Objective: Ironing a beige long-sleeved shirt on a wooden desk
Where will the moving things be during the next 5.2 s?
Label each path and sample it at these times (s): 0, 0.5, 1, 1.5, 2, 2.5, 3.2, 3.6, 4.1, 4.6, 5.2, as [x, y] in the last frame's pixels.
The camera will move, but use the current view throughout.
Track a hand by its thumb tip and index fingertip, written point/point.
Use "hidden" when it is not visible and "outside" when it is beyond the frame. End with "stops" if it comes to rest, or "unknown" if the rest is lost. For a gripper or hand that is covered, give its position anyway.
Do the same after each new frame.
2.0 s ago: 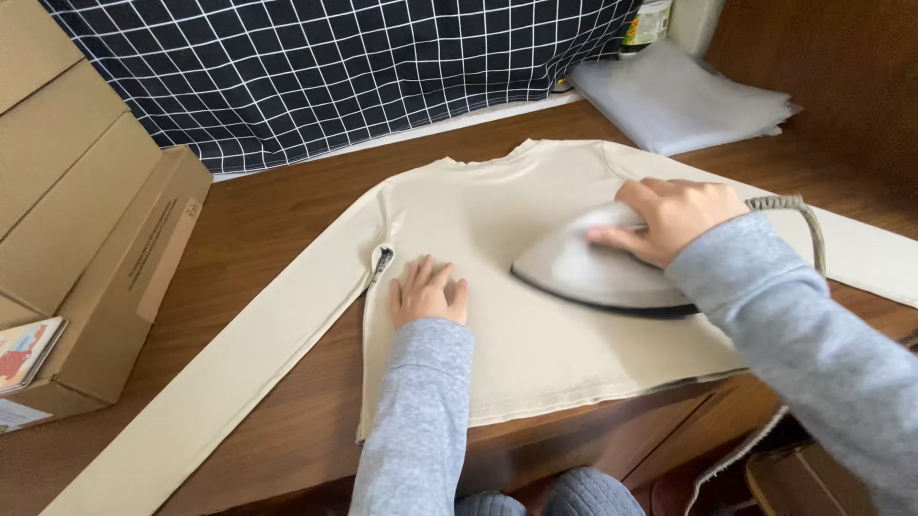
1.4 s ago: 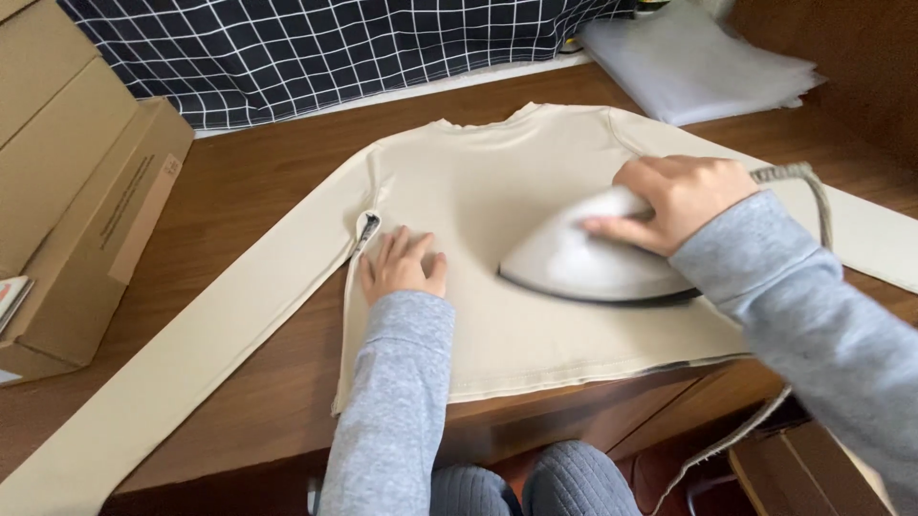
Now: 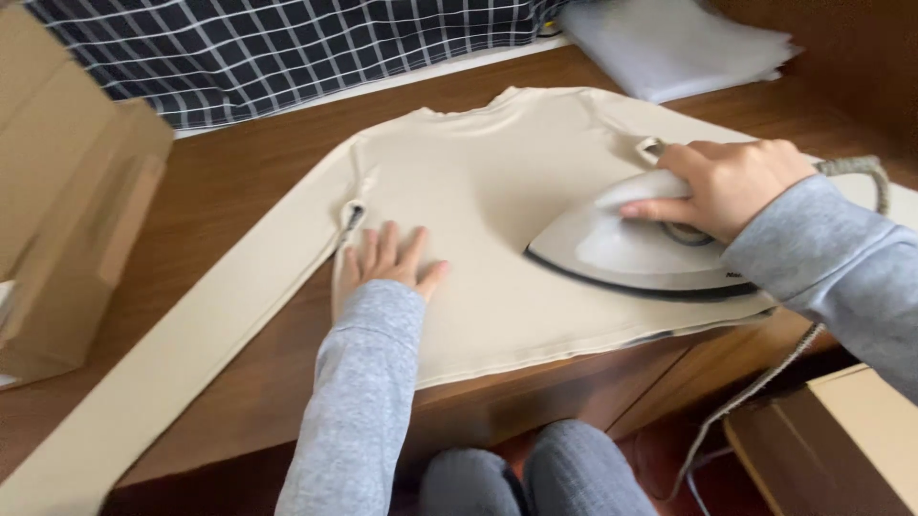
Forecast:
white corded clothes iron: [648, 244] [508, 291] [532, 272] [639, 191] [612, 219] [660, 251] [635, 181] [632, 197] [686, 264] [617, 219] [612, 155]
left hand: [444, 262]/[420, 227] [365, 319]/[364, 282] [367, 313]/[370, 282] [363, 321]/[364, 285] [427, 246]/[401, 222] [442, 231]/[406, 214] [438, 229]/[403, 214] [438, 231]/[400, 214] [440, 234]/[401, 216] [439, 231]/[401, 213] [435, 228]/[401, 211]
right hand: [626, 221]/[664, 159] [477, 272]/[523, 222] [514, 254]/[550, 201] [610, 129]/[683, 129] [590, 194]/[616, 162] [660, 240]/[659, 194] [630, 123]/[660, 116] [623, 165]/[620, 123] [716, 236]/[657, 199] [603, 166]/[641, 139] [607, 102]/[630, 92]

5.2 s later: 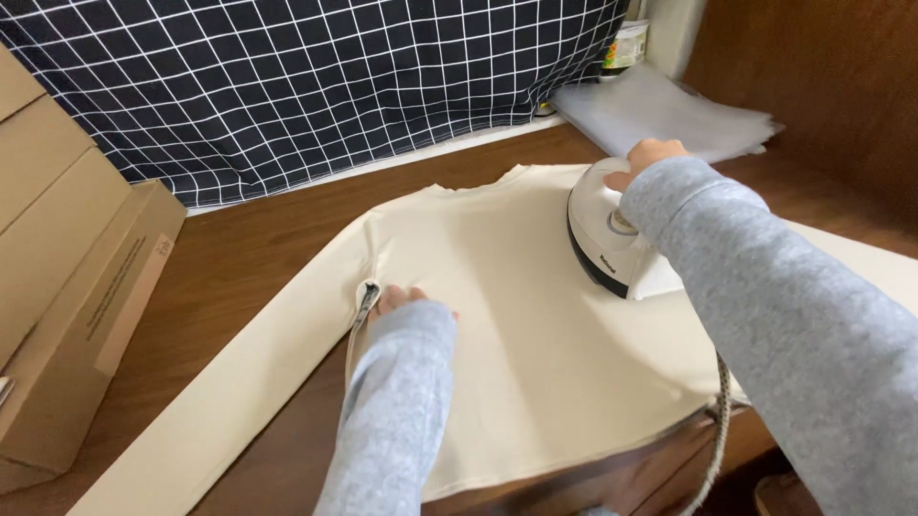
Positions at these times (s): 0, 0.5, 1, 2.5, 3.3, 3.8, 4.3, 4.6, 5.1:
white corded clothes iron: [620, 232] [587, 200] [571, 181] [738, 361] [518, 373] [634, 297] [641, 284] [627, 282] [532, 295]
left hand: [448, 306]/[412, 288] [453, 229]/[421, 225] [444, 228]/[413, 216] [423, 414]/[405, 366] [379, 415]/[372, 380] [379, 418]/[378, 384] [396, 369]/[377, 343] [428, 349]/[404, 314] [406, 393]/[395, 349]
right hand: [612, 184]/[632, 174] [578, 154]/[592, 148] [551, 134]/[578, 143] [751, 323]/[678, 295] [510, 327]/[466, 288] [618, 246]/[608, 228] [620, 242]/[639, 208] [608, 234]/[621, 206] [503, 264]/[498, 224]

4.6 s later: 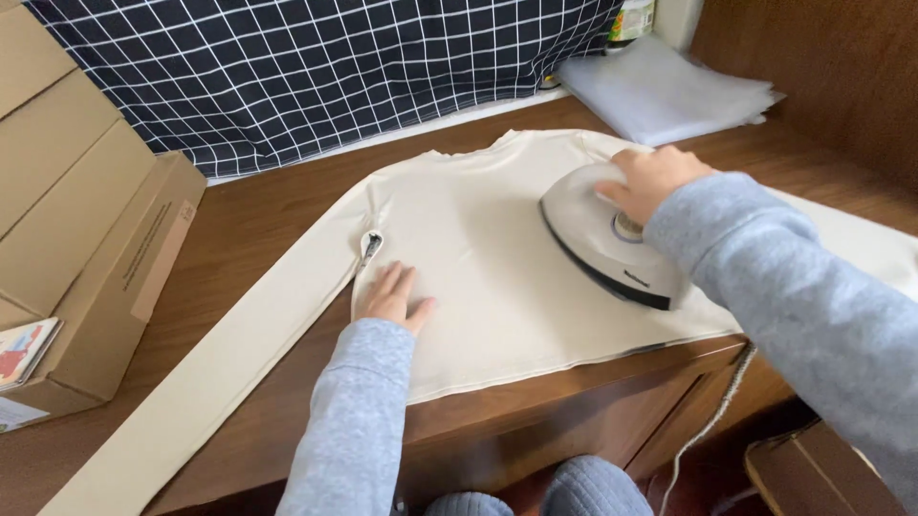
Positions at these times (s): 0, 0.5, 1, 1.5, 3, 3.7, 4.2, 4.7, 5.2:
white corded clothes iron: [617, 236] [527, 247] [594, 275] [668, 254] [612, 218] [596, 228] [593, 225] [590, 217] [590, 215]
left hand: [433, 300]/[412, 270] [412, 335]/[402, 299] [398, 331]/[398, 300] [434, 293]/[407, 281] [474, 280]/[443, 257] stops
right hand: [599, 190]/[613, 166] [500, 217]/[497, 182] [579, 244]/[559, 224] [658, 194]/[688, 178] [598, 169]/[634, 157] [577, 200]/[602, 170] [576, 192]/[601, 166] [582, 186]/[606, 158] [576, 183]/[603, 155]

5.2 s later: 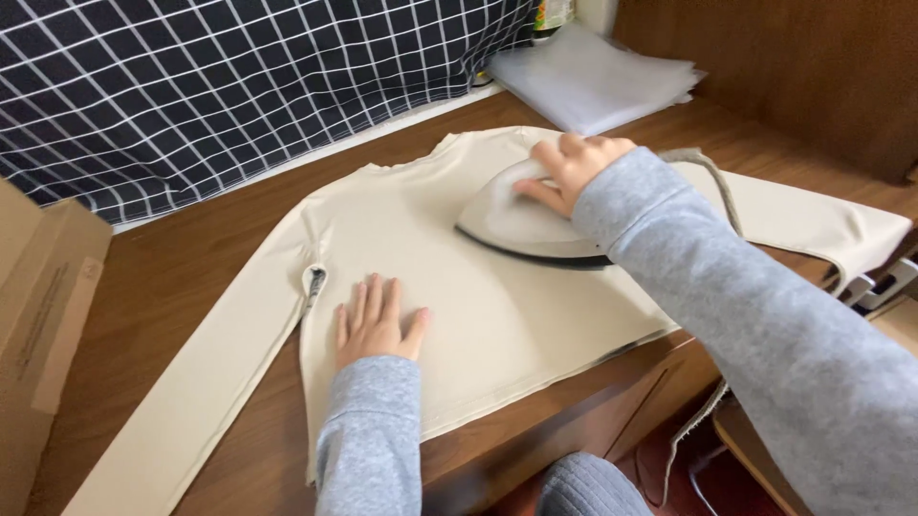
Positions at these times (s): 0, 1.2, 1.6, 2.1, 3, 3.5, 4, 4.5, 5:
left hand: [427, 307]/[394, 284] [415, 314]/[389, 280] [422, 310]/[394, 281] [422, 307]/[398, 282] [423, 302]/[382, 260] [427, 302]/[402, 278] [425, 301]/[401, 278] unknown
right hand: [519, 187]/[542, 154] [500, 187]/[530, 159] [506, 199]/[533, 169] [511, 194]/[537, 163] [515, 207]/[543, 165] [517, 205]/[547, 166] stops

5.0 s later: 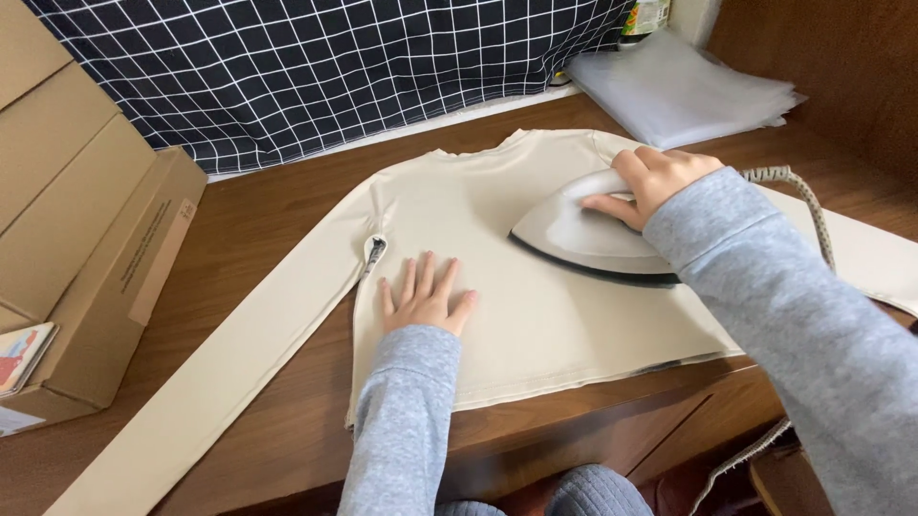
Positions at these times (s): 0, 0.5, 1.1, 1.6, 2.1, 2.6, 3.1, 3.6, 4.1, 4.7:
white corded clothes iron: [602, 232] [601, 233] [611, 221] [612, 218] [608, 241] [627, 245] [904, 251] [889, 228] [912, 250] [905, 243]
left hand: [473, 291]/[454, 263] [473, 290]/[454, 263] [472, 291]/[454, 264] [473, 291]/[455, 264] [473, 289]/[455, 263] [467, 291]/[450, 263] [466, 288]/[440, 254] [744, 272]/[715, 237] [737, 270]/[712, 247] [712, 244]/[699, 236]
right hand: [586, 205]/[624, 167] [586, 201]/[623, 170] [592, 182]/[644, 164] [598, 178]/[647, 155] [589, 212]/[628, 180] [602, 222]/[638, 187] [894, 203]/outside [872, 186]/outside [897, 211]/outside [894, 209]/outside

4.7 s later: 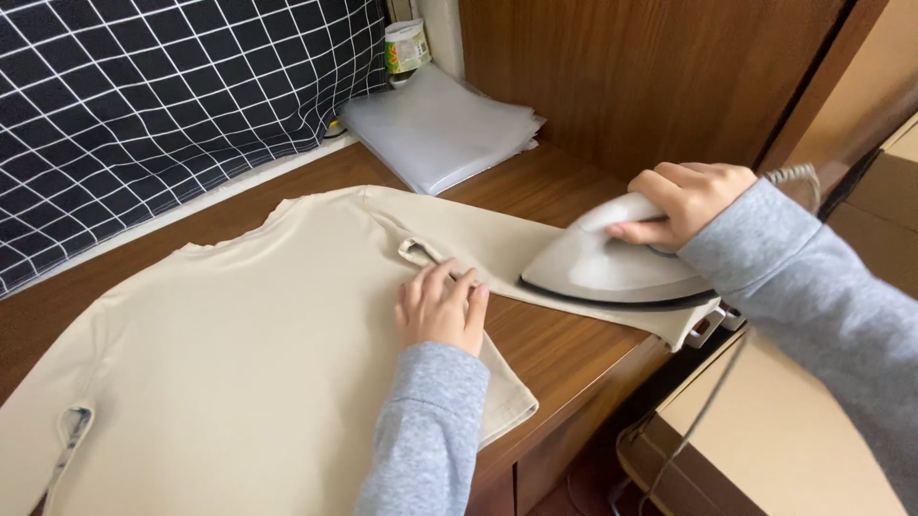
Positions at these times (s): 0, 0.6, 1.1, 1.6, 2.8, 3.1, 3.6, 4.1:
white corded clothes iron: [624, 258] [619, 258] [639, 266] [644, 254] [382, 365] [415, 324] [443, 367] [413, 374]
left hand: [482, 291]/[476, 279] [479, 303]/[472, 282] [479, 306]/[472, 283] [474, 297]/[467, 285] [197, 488]/[180, 441] [184, 493]/[172, 444] [182, 497]/[169, 448] outside/[117, 499]
right hand: [606, 229]/[647, 198] [605, 224]/[653, 197] [633, 239]/[659, 205] [628, 219]/[669, 184] [362, 338]/[341, 293] [407, 294]/[383, 259] [455, 330]/[412, 300] [401, 348]/[375, 301]

